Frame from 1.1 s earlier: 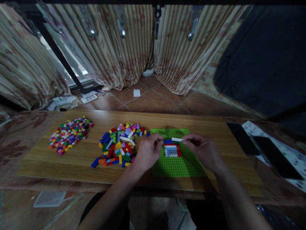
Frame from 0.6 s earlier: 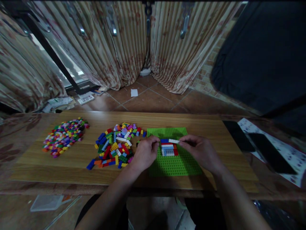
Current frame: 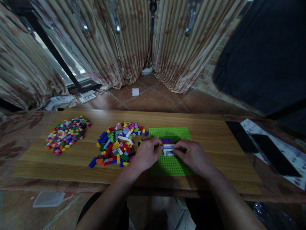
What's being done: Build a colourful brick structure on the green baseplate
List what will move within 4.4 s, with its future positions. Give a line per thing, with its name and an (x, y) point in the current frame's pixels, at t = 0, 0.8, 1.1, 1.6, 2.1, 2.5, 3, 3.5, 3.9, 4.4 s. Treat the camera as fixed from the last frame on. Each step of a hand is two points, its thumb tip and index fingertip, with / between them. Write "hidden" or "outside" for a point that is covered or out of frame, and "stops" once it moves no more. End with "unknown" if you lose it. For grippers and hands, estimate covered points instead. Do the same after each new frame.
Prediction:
left hand: (161, 147)/(164, 149) (163, 148)/(164, 148) (163, 147)/(164, 148) (159, 142)/(161, 147) (153, 140)/(156, 137) (153, 140)/(157, 135) (157, 137)/(160, 130) (164, 143)/(164, 132) (128, 127)/(133, 121) (102, 123)/(109, 123)
right hand: (174, 150)/(173, 151) (173, 147)/(174, 150) (173, 146)/(174, 150) (187, 131)/(189, 135) (188, 140)/(186, 138) (187, 139)/(185, 138) (190, 131)/(181, 131) (187, 134)/(180, 132) (162, 143)/(161, 139) (124, 159)/(123, 151)

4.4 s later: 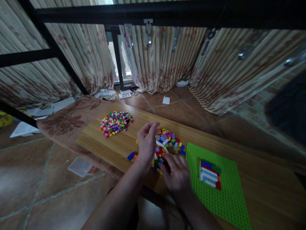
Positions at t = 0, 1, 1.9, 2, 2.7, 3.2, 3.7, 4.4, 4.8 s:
long red brick: hidden (213, 161) (207, 176) (207, 176) (208, 175) (206, 175) (209, 179) stops
left hand: (158, 124)/(161, 126) (200, 153)/(202, 156) (201, 169)/(203, 171) (200, 172)/(204, 172) (204, 172)/(204, 172) (201, 171)/(201, 170) (201, 163)/(200, 169) (204, 170)/(203, 170) (187, 143)/(188, 150)
right hand: (161, 164)/(161, 155) (221, 168)/(218, 163) (214, 181)/(208, 180) (214, 181)/(208, 181) (216, 181)/(209, 180) (217, 180)/(210, 181) (251, 170)/(244, 168) (231, 170)/(226, 168) (202, 171)/(198, 168)

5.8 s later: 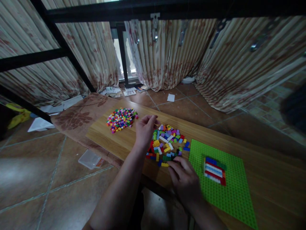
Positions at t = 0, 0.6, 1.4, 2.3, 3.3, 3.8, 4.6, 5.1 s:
dark green brick: (166, 158) (167, 157) (189, 158) (180, 166) (181, 161) hidden hidden hidden
left hand: (157, 117)/(159, 120) (164, 118)/(163, 120) (180, 127)/(177, 127) (168, 126)/(168, 128) (181, 140)/(183, 137) (175, 139)/(181, 139) (184, 139)/(187, 138) (217, 162)/(229, 147)
right hand: (171, 167)/(167, 163) (168, 161)/(166, 153) (186, 160)/(182, 152) (182, 170)/(178, 160) (184, 166)/(180, 156) (188, 164)/(182, 157) (194, 168)/(186, 162) (235, 163)/(230, 158)

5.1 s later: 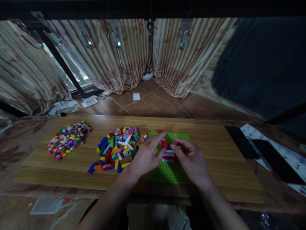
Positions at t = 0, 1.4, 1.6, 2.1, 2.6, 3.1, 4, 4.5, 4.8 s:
small red brick: (165, 144) (177, 153) stops
left hand: (163, 149)/(166, 133) (162, 153)/(163, 145) (162, 152)/(163, 145) (161, 151)/(162, 144) (162, 151)/(163, 145) (163, 151)/(163, 145) (158, 147)/(161, 144) (145, 137)/(148, 133) (117, 129)/(118, 124)
right hand: (172, 145)/(172, 141) (177, 152)/(178, 152) (177, 152)/(178, 152) (177, 151)/(177, 152) (176, 150)/(177, 153) (176, 151)/(177, 153) (184, 145)/(184, 152) (182, 143)/(180, 143) (155, 158)/(152, 157)

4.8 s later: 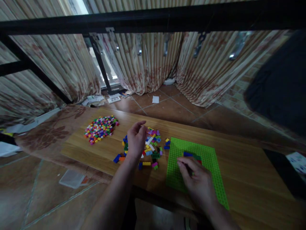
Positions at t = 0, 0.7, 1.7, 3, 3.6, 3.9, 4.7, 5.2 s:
small lime green brick: hidden hidden hidden hidden (192, 161) (204, 170) (201, 170) (200, 169)
left hand: (146, 127)/(147, 122) (136, 128)/(137, 123) (126, 126)/(127, 122) (135, 141)/(136, 140) (196, 161)/(192, 156) (200, 164)/(196, 163) (184, 156)/(184, 159) (184, 157)/(184, 159)
right hand: (180, 163)/(176, 161) (154, 166)/(153, 161) (161, 160)/(159, 155) (161, 162)/(158, 159) (187, 164)/(187, 155) (205, 174)/(202, 166) (203, 175)/(200, 164) (202, 174)/(201, 169)

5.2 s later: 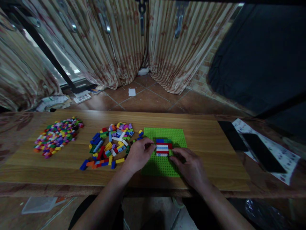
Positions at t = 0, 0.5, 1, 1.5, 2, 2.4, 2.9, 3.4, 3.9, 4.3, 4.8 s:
left hand: (155, 146)/(156, 147) (154, 146)/(156, 147) (154, 146)/(156, 147) (155, 147)/(156, 148) (156, 147)/(157, 148) (155, 147)/(157, 148) (126, 129)/(129, 130) (82, 122)/(95, 124) (91, 124)/(98, 126) (104, 125)/(108, 127) (88, 125)/(94, 125)
right hand: (172, 157)/(171, 152) (173, 147)/(174, 150) (169, 149)/(173, 152) (168, 149)/(174, 155) (169, 147)/(176, 157) (170, 151)/(179, 160) (169, 148)/(177, 160) (130, 165)/(128, 162) (122, 163)/(120, 161) (122, 163)/(121, 165) (124, 165)/(121, 166)

